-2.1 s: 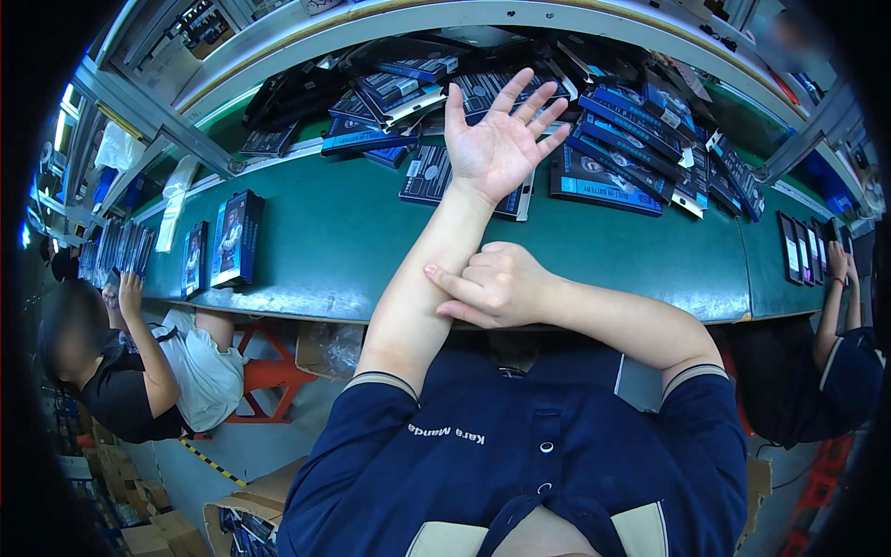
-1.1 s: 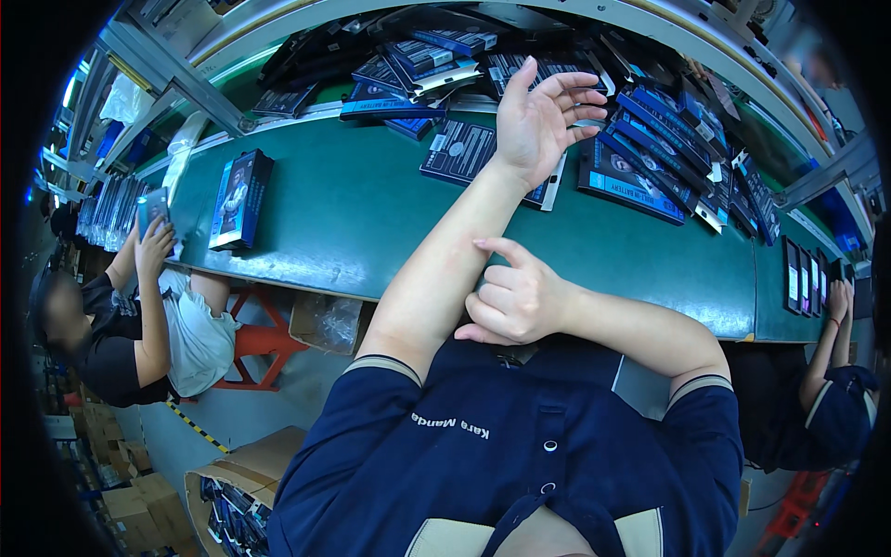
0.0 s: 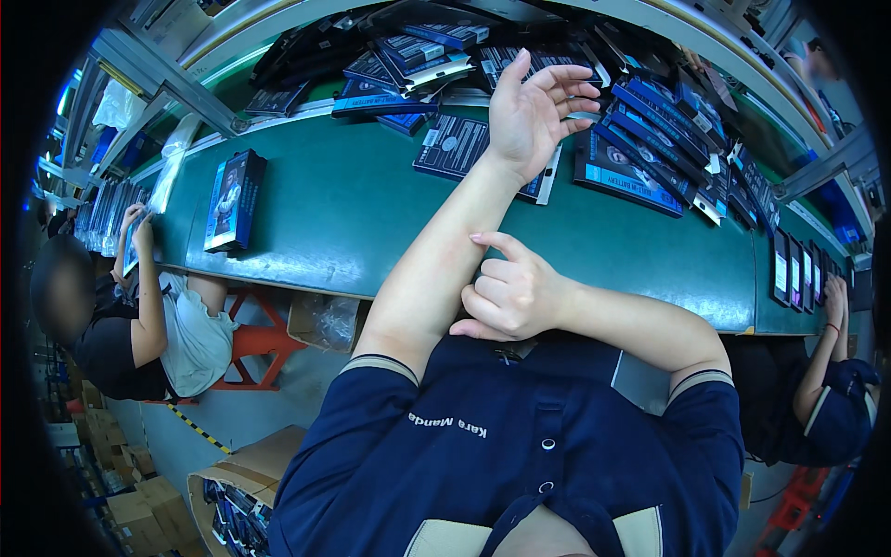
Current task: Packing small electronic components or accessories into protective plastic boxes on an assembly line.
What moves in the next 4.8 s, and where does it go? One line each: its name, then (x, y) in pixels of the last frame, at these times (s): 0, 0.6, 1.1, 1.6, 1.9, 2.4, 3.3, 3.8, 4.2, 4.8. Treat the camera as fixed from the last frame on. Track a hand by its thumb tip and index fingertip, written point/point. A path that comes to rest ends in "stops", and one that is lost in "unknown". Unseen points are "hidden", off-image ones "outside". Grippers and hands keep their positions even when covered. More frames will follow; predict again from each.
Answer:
right hand: (454, 329)/(493, 304) (457, 329)/(494, 295) (472, 266)/(472, 225) (475, 277)/(465, 232) (472, 268)/(455, 236) (506, 214)/(515, 206) (522, 211)/(551, 119) (535, 202)/(574, 117) (583, 157)/(622, 110) (620, 133)/(656, 108)

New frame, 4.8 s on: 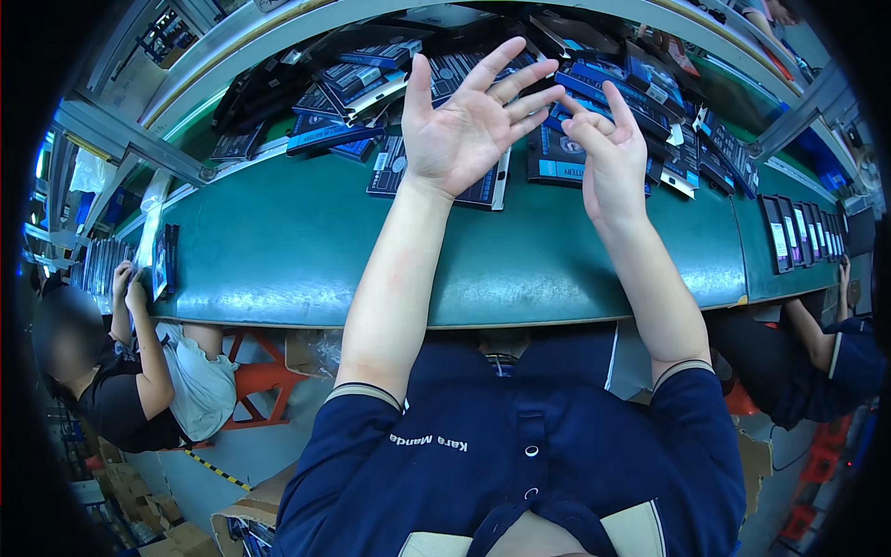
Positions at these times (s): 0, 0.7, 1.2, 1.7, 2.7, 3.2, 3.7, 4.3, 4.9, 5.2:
left hand: (402, 57)/(518, 40) (419, 55)/(522, 48) (419, 59)/(530, 49) (416, 58)/(539, 48) (417, 55)/(540, 48) (418, 56)/(542, 52) (419, 48)/(548, 42) (422, 55)/(547, 55) (443, 52)/(540, 59) (461, 62)/(538, 77)
right hand: (565, 123)/(605, 89) (575, 113)/(586, 96) (585, 107)/(583, 115) (585, 111)/(583, 103) (578, 105)/(567, 98) (551, 126)/(550, 111) (579, 106)/(568, 97) (564, 112)/(560, 101) (569, 112)/(558, 102) (543, 134)/(538, 121)

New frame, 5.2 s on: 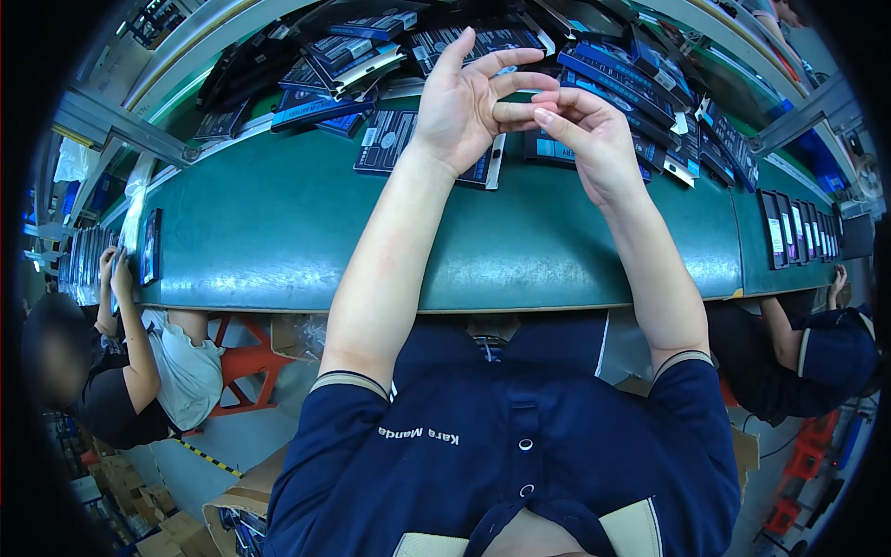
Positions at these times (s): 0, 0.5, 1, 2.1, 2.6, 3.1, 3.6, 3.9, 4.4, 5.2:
left hand: (458, 33)/(540, 52) (456, 41)/(533, 58) (452, 28)/(559, 42) (471, 36)/(551, 57) (480, 39)/(559, 65) (476, 40)/(560, 63) (455, 37)/(541, 57) (463, 48)/(530, 69) (473, 37)/(566, 61) (464, 39)/(547, 60)
right hand: (543, 111)/(537, 97) (530, 117)/(529, 103) (557, 96)/(555, 85) (550, 115)/(545, 102) (543, 110)/(542, 100) (532, 119)/(529, 107) (557, 111)/(547, 101) (530, 121)/(528, 110) (531, 119)/(530, 109) (547, 121)/(543, 109)

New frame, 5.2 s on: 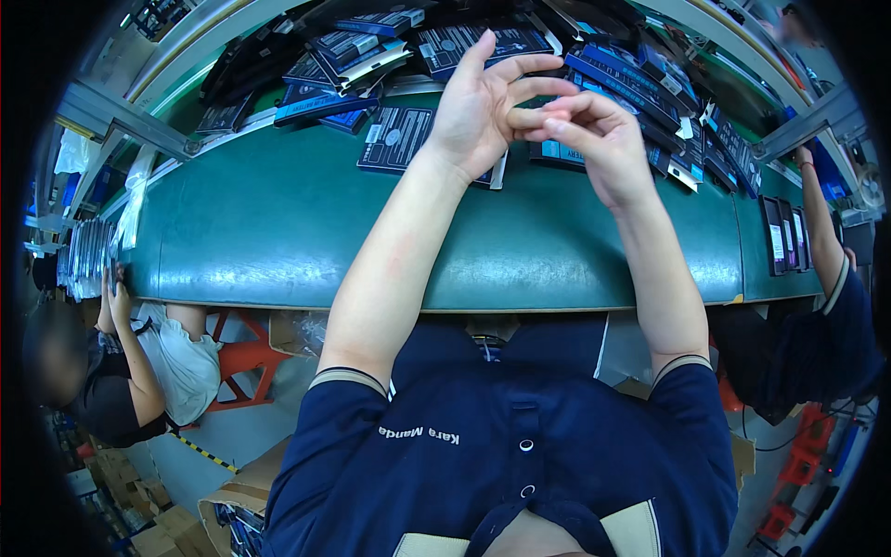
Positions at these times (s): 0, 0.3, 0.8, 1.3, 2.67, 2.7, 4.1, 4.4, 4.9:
black and blue battery box: (400, 142) (400, 142) (400, 142) (400, 142) (478, 260) (481, 258) (543, 263) (526, 251) (525, 268)
black plastic tray with battery: (774, 235) (774, 235) (774, 235) (774, 235) (718, 278) (711, 276) (579, 228) hidden hidden
left hand: (475, 37)/(557, 62) (479, 42)/(548, 64) (470, 36)/(577, 59) (413, 15)/(563, 21) (513, 288)/(517, 212) (516, 292)/(525, 213) (591, 288)/(451, 126) (566, 258)/(476, 191) (482, 201)/(456, 181)
right hand: (555, 122)/(552, 110) (541, 120)/(543, 111) (539, 119)/(537, 108) (600, 96)/(582, 86) (738, 286)/(746, 289) (733, 282)/(743, 283) (615, 270)/(637, 198) (577, 238)/(566, 152) (551, 209)/(584, 208)

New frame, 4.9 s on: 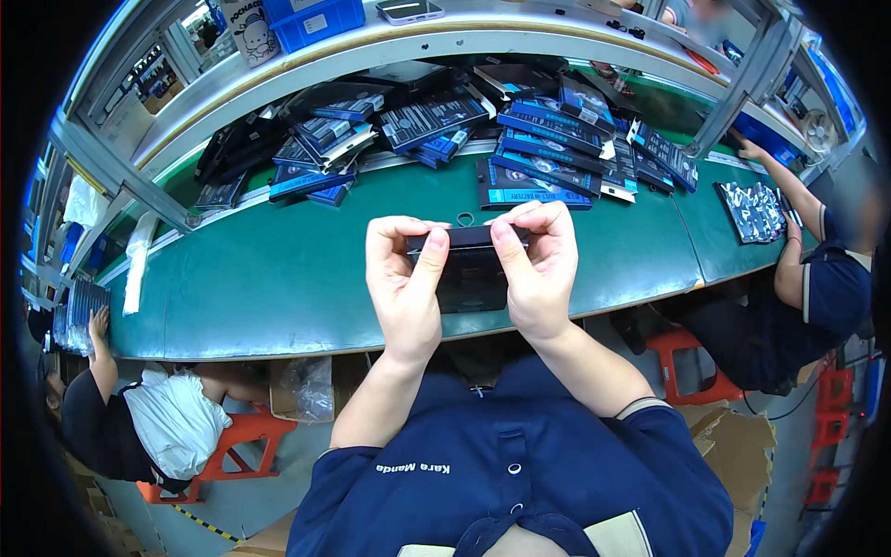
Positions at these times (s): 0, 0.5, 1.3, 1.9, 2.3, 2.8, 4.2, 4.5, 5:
black and blue battery box: (469, 267) (397, 262) (313, 296) (313, 296) (313, 296) (313, 296) hidden hidden hidden
black and blue battery box: (532, 191) (545, 194) (469, 299) (490, 285) (522, 312) (533, 286) (323, 283) (325, 295) (325, 295)
black and blue battery box: (553, 150) (553, 150) (553, 150) (553, 150) (553, 150) (553, 150) (553, 153) (504, 222) (489, 285)
black plastic tray with battery: (734, 213) (734, 213) (734, 215) (635, 276) (615, 233) (571, 259) hidden hidden hidden
black plastic tray with battery: hidden hidden (753, 217) (753, 217) (753, 217) (753, 217) (753, 217) (753, 217) (692, 262)
left hand: (439, 237)/(418, 224) (421, 298)/(363, 226) (458, 289)/(441, 253) (519, 312)/(509, 239) (540, 352)/(511, 220) (560, 311)/(466, 180) (349, 295)/(317, 255) (484, 293)/(472, 223) (514, 309)/(510, 251)
right hand: (492, 234)/(517, 228) (473, 223)/(493, 185) (720, 222)/(737, 223) (663, 270)/(682, 248) (631, 242)/(648, 215) (566, 264)/(580, 211) (590, 174)/(588, 150) (577, 228)/(570, 212) (701, 274)/(710, 288)

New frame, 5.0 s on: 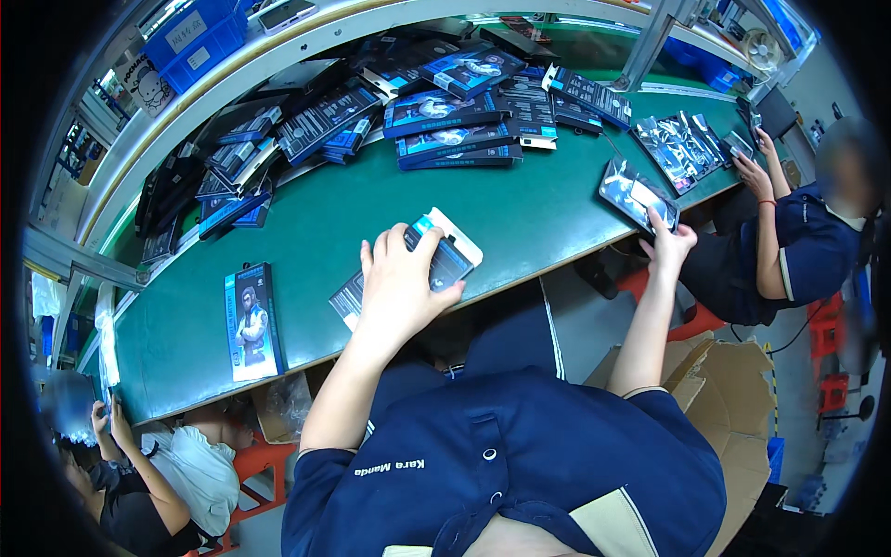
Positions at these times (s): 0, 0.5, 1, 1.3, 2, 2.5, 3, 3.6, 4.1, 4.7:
black and blue battery box: (411, 272) (420, 279) (398, 312) (389, 272) (365, 269) (327, 282) (236, 330) stops
black and blue battery box: (454, 141) (454, 141) (454, 141) (454, 141) (454, 141) (454, 141) (402, 231) (393, 261) (392, 273) (399, 287)
black plastic tray with battery: (638, 198) (516, 238) (513, 228) (359, 240) hidden hidden hidden hidden hidden hidden
black plastic tray with battery: (665, 155) (665, 155) (665, 155) (665, 155) (665, 155) (665, 155) (665, 155) (651, 194) (443, 247) (425, 221)
left hand: (449, 287)/(430, 229) (472, 309)/(416, 202) (463, 328)/(401, 189) (482, 272)/(328, 193) (366, 240)/(332, 234) (373, 308)/(313, 228) (418, 310)/(386, 236) (421, 287)/(411, 224) (445, 312)/(367, 211) (450, 305)/(350, 170)
right hand: (650, 208)/(665, 220) (557, 210)/(563, 172) (566, 200)/(593, 105) (443, 246)/(438, 222) (416, 226)/(437, 198) (373, 207)/(380, 144) (467, 242)/(450, 205) (664, 202)/(684, 209) (506, 207)/(499, 186) (519, 182)/(531, 83)

